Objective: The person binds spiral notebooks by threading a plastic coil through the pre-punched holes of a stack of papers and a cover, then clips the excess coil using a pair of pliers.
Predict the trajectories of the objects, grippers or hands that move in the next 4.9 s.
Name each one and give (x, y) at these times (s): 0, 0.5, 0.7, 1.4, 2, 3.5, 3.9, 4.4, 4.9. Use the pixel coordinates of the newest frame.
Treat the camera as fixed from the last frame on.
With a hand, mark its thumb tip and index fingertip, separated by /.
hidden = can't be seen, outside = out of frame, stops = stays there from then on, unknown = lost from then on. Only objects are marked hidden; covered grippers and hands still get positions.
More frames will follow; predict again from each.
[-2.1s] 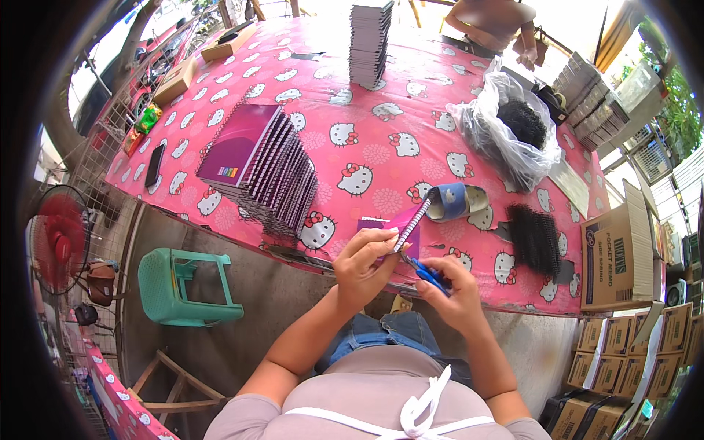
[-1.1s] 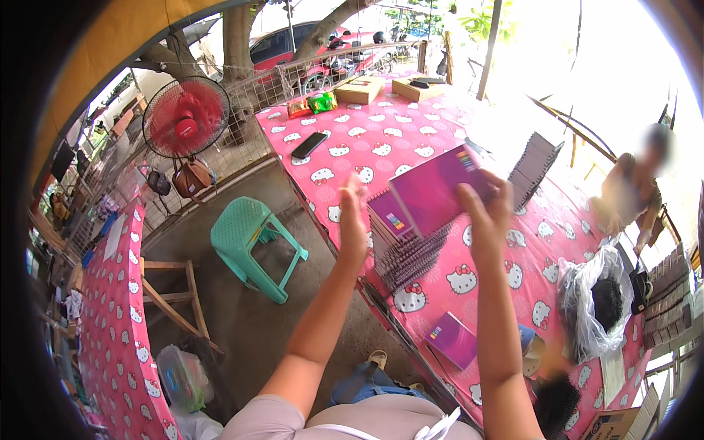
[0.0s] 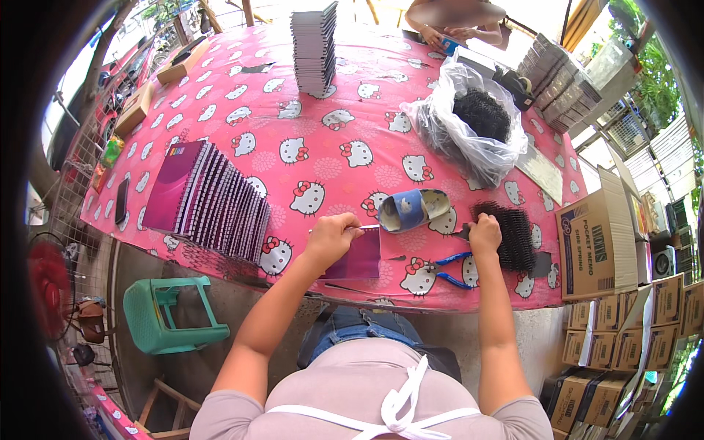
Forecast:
blue slide sandal: (414, 209) (414, 209) (414, 209) (414, 209) (414, 209) (400, 185) (398, 202) stops
purple notebook: (354, 251) (353, 256) (352, 258) (353, 255) (355, 255) (357, 244) (345, 235) (351, 256) (352, 255)
black spiral coil: hidden (400, 257) (397, 257) (382, 252) (384, 255) (363, 232) (342, 228) (352, 248) (350, 246)
left hand: (361, 234)/(358, 232) (370, 261)/(365, 256) (371, 262)/(363, 256) (366, 255)/(361, 247) (367, 259)/(363, 249) (341, 239)/(338, 224) (349, 233)/(344, 228) (344, 250)/(339, 244) (344, 252)/(339, 243)
right hand: (474, 221)/(480, 220) (407, 254)/(404, 242) (397, 258)/(395, 249) (381, 254)/(387, 244) (402, 233)/(407, 219) (410, 202)/(412, 180) (337, 251)/(356, 196) (362, 253)/(363, 242) (353, 263)/(353, 241)

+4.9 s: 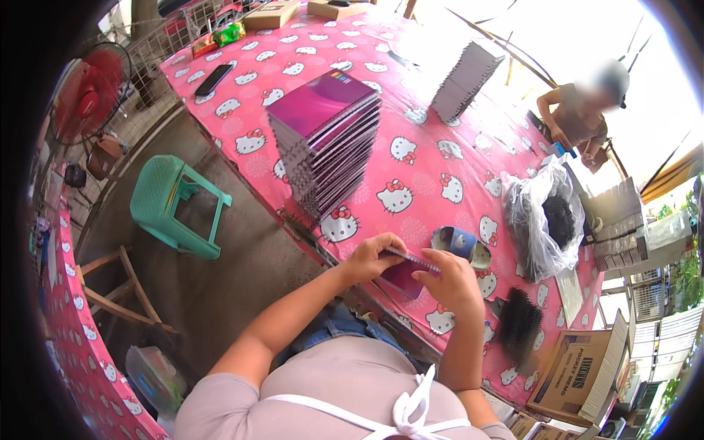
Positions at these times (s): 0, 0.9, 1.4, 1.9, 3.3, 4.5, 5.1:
purple notebook: (407, 267) (396, 262) (409, 266) (380, 284) (338, 112) (326, 104) (326, 104)
purple notebook: (400, 286) (400, 286) (400, 286) (400, 286) (400, 286) (412, 270) (412, 272)
black spiral coil: (411, 258) (404, 251) (414, 249) hidden (318, 86) (307, 86) (307, 86)
left hand: (401, 260)/(403, 251) (394, 252)/(399, 243) (402, 253)/(413, 249) (392, 266)/(390, 268) (305, 102)/(301, 88) (408, 269)/(412, 264) (418, 275)/(415, 266)
right hand: (408, 274)/(417, 256) (400, 272)/(412, 252) (417, 253)/(420, 243) (410, 265)/(410, 265) (391, 78)/(390, 81) (504, 298)/(508, 301) (490, 297)/(497, 294)

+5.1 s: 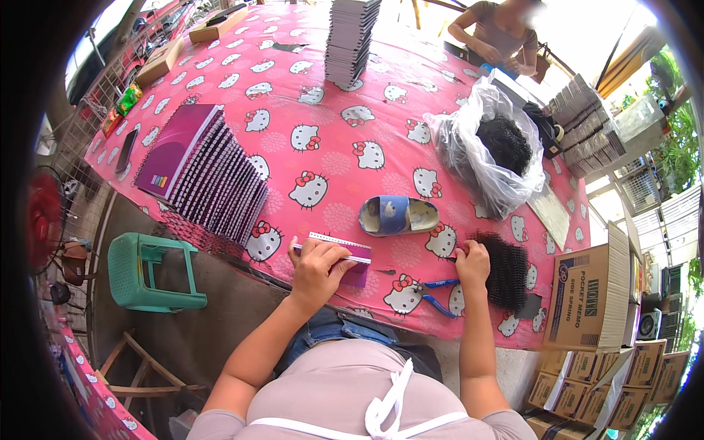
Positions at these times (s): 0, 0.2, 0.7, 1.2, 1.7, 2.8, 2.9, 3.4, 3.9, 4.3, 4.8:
blue-handled pliers: (436, 294) (436, 294) (436, 294) (436, 294) (436, 294) (436, 294) (436, 294) (436, 294) (436, 294) (436, 294) (410, 297)
blue slide sandal: (398, 216) (398, 216) (398, 216) (398, 216) (398, 216) (406, 194) (447, 228) (380, 240) (363, 225) (407, 212) (407, 212)
purple notebook: (344, 264) (345, 264) (344, 263) (345, 261) (343, 262) (348, 260) (350, 260) (356, 261) (347, 256) (350, 255) (347, 250)
black spiral coil: hidden (473, 247) (385, 267) (380, 267) (367, 265) (360, 265) (360, 263) (361, 263) (348, 257) (353, 249) (348, 246)
left hand: (354, 263)/(348, 255) (352, 263)/(346, 256) (357, 266)/(349, 260) (355, 268)/(351, 260) (353, 269)/(352, 259) (354, 269)/(352, 254) (355, 268)/(350, 253) (347, 262)/(346, 239) (313, 248)/(315, 232) (320, 252)/(316, 241) (349, 263)/(340, 254)
right hand: (459, 250)/(466, 245) (479, 245)/(480, 240) (382, 268)/(383, 256) (374, 269)/(378, 262) (367, 269)/(372, 259) (409, 228)/(415, 212) (413, 239)/(416, 225) (403, 242)/(406, 228) (375, 235)/(379, 223) (437, 240)/(442, 212) (405, 305)/(415, 283)

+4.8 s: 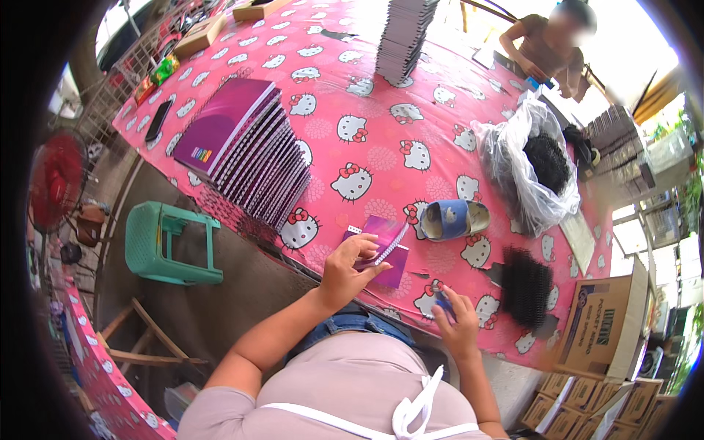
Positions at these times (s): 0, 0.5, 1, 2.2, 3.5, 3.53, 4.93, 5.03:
blue-handled pliers: (443, 304) (395, 277) (447, 288) hidden (469, 286) stops
purple notebook: (385, 249) (381, 249) (381, 257) (240, 125) (245, 131) (245, 130) (220, 125) (220, 125)
black spiral coil: (391, 245) (388, 238) (386, 248) (198, 111) (206, 114) (208, 111) (193, 114) (193, 114)
left hand: (389, 263)/(381, 253) (374, 260)/(376, 248) (384, 262)/(385, 250) (162, 145)/(196, 124) (193, 139)/(204, 135) (189, 139)/(201, 133) (127, 172)/(141, 143) (108, 271)/(100, 224)
right hand: (433, 310)/(446, 290) (389, 289)/(398, 267) (434, 286)/(447, 260) (267, 89)/(279, 80) (278, 96)/(273, 84) (276, 94)/(271, 83) (350, 128)/(374, 94) (456, 192)/(474, 172)

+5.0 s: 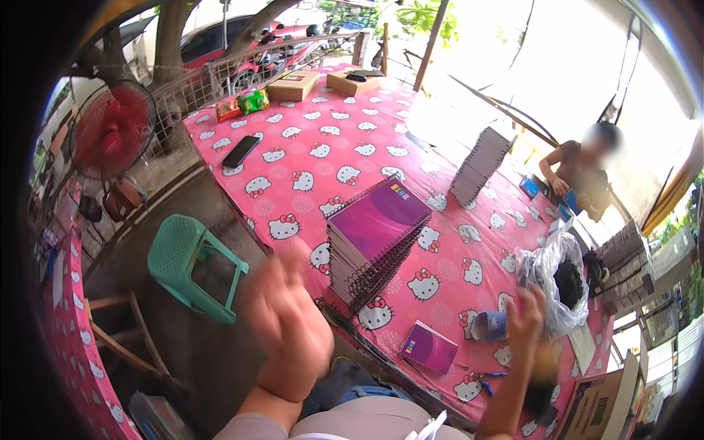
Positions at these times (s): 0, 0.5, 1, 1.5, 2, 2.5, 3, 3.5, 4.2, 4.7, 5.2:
black spiral coil: hidden hidden hidden (468, 356) (455, 363) (462, 364) (463, 362) (464, 359) (458, 360) (455, 361) (451, 359)
left hand: (278, 314)/(284, 264) (437, 349)/(438, 336) (440, 345)/(445, 337) (433, 349)/(436, 339) (430, 352)/(434, 343) (445, 350)/(457, 343) (443, 354)/(452, 347) (451, 357)/(447, 350) (446, 358)/(449, 352) stops
right hand: (507, 306)/(522, 293) (547, 375)/(550, 376) (501, 358)/(499, 350) (468, 358)/(469, 350) (459, 360)/(461, 354) (461, 364)/(465, 354) (446, 383)/(453, 352) (465, 361)/(465, 353) (458, 359)/(466, 354) (452, 359)/(462, 357) (490, 339)/(513, 319)

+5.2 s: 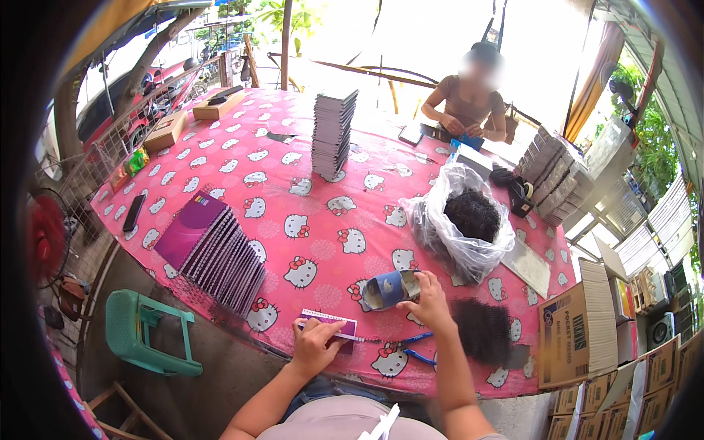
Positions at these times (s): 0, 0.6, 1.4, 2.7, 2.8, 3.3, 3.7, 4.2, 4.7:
blue slide sandal: (393, 289) (380, 318) (350, 316) (396, 271) stops
purple notebook: (332, 334) (333, 335) (330, 334) (326, 335) (324, 334) (313, 341) (303, 336) (189, 224) (190, 229)
black spiral coil: (354, 338) (346, 337) hidden (328, 329) (326, 328) (313, 330) (304, 332) (169, 205) (171, 217)
left hand: (345, 341)/(343, 331) (345, 342)/(336, 333) (317, 330)/(315, 320) (322, 334)/(324, 324) (319, 335)/(321, 325) (306, 342)/(304, 327) (297, 341)/(290, 313) (160, 242)/(151, 227) (143, 248)/(135, 231)
right hand: (400, 302)/(416, 273) (386, 323)/(390, 310) (369, 328)/(361, 306) (327, 338)/(335, 323) (324, 336)/(328, 320) (312, 336)/(311, 327) (302, 336)/(302, 316) (198, 198)/(210, 178) (293, 265)/(292, 241)

